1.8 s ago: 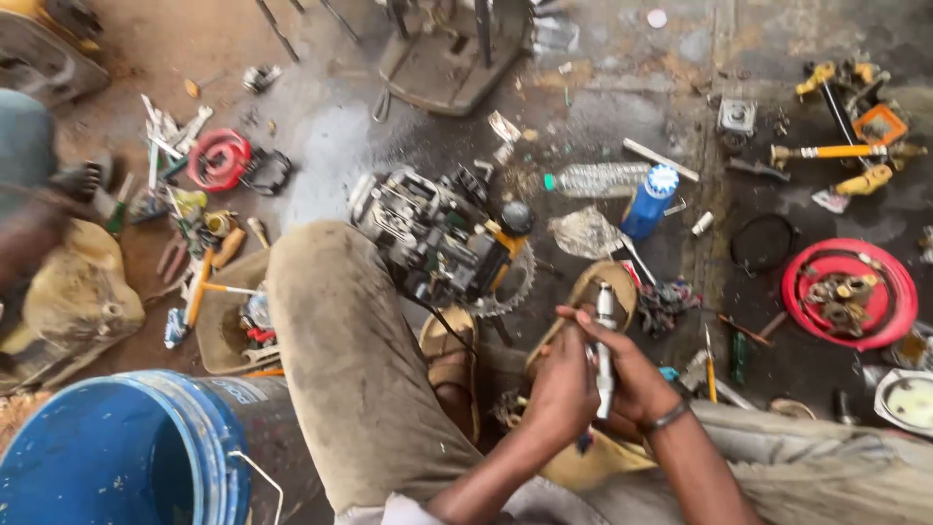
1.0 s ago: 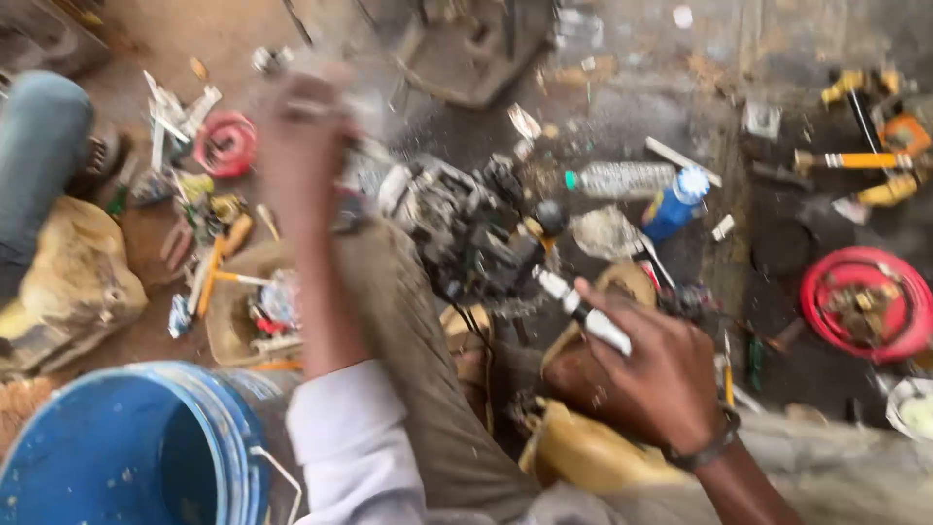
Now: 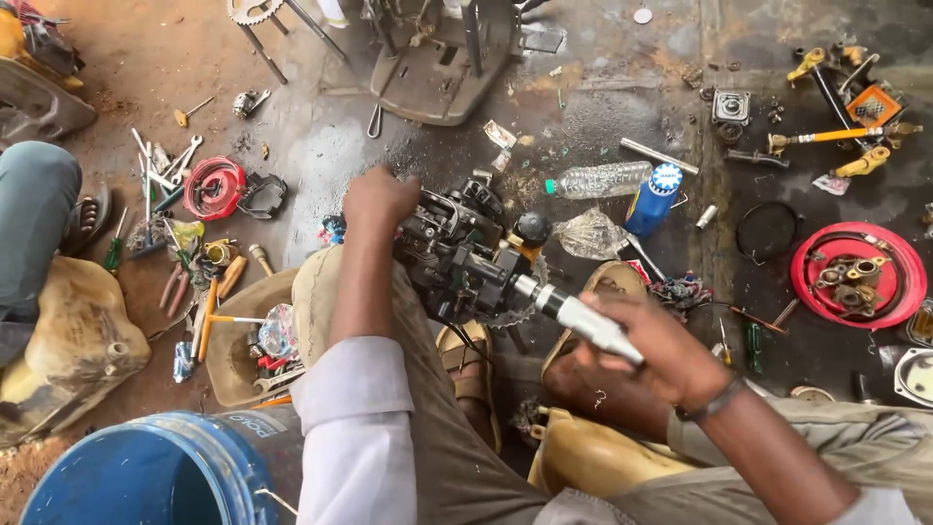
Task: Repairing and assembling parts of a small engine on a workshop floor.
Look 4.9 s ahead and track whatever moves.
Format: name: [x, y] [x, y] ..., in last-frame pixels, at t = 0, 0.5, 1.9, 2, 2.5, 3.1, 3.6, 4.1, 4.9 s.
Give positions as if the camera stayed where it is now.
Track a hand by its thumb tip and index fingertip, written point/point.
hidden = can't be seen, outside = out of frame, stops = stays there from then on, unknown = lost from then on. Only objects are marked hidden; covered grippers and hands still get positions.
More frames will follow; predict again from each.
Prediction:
silver and black driver tool: [574, 316] [584, 315] [568, 320] [562, 320] [543, 343] [530, 335] [558, 339] [558, 315] [555, 318]
multicoloured rag: [335, 229] [344, 230] [354, 224] [353, 228] [347, 227] [352, 224] [366, 208] [370, 193] [348, 209]
left hand: [413, 181]/[388, 174] [411, 173]/[390, 176] [414, 172]/[387, 173] [411, 172]/[387, 174] [407, 175]/[384, 179] [413, 170]/[387, 173] [420, 166]/[396, 166] [417, 161]/[396, 156] [412, 161]/[384, 164]
right hand: [585, 318]/[566, 308] [590, 317]/[586, 297] [582, 325]/[566, 304] [571, 341]/[563, 300] [556, 365]/[548, 311] [538, 361]/[529, 318] [566, 363]/[575, 347] [582, 335]/[588, 304] [594, 324]/[583, 327]

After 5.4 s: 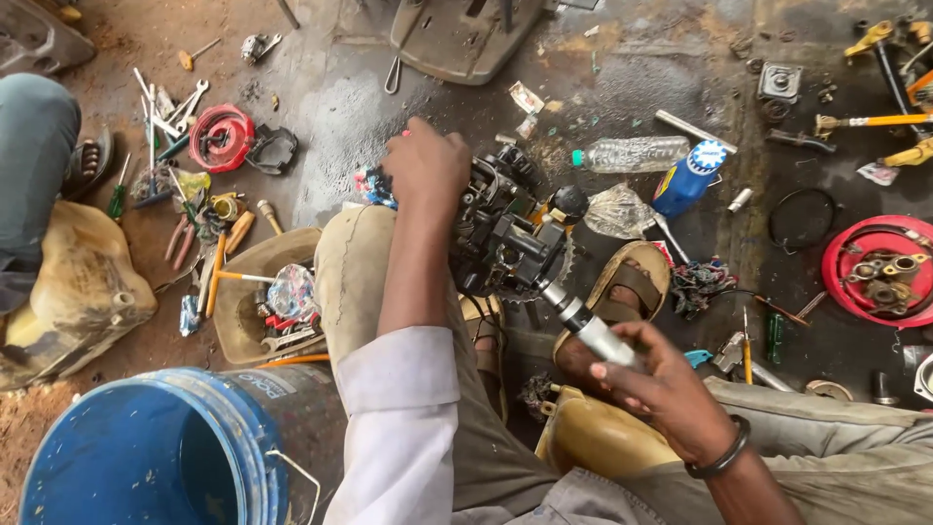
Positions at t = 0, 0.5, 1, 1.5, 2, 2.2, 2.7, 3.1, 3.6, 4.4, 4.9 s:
silver and black driver tool: [586, 325] [599, 318] [609, 315] [601, 317] [605, 313] [608, 315] [595, 321] [593, 321] [600, 321] [584, 331] [562, 332]
right hand: [601, 363]/[607, 335] [618, 341]/[617, 324] [616, 344]/[631, 314] [620, 347]/[633, 306] [629, 337]/[635, 297] [654, 311]/[628, 315] [612, 348]/[619, 315] [607, 347]/[606, 324] [609, 355]/[623, 315] [605, 363]/[622, 308] [576, 349]/[577, 300]

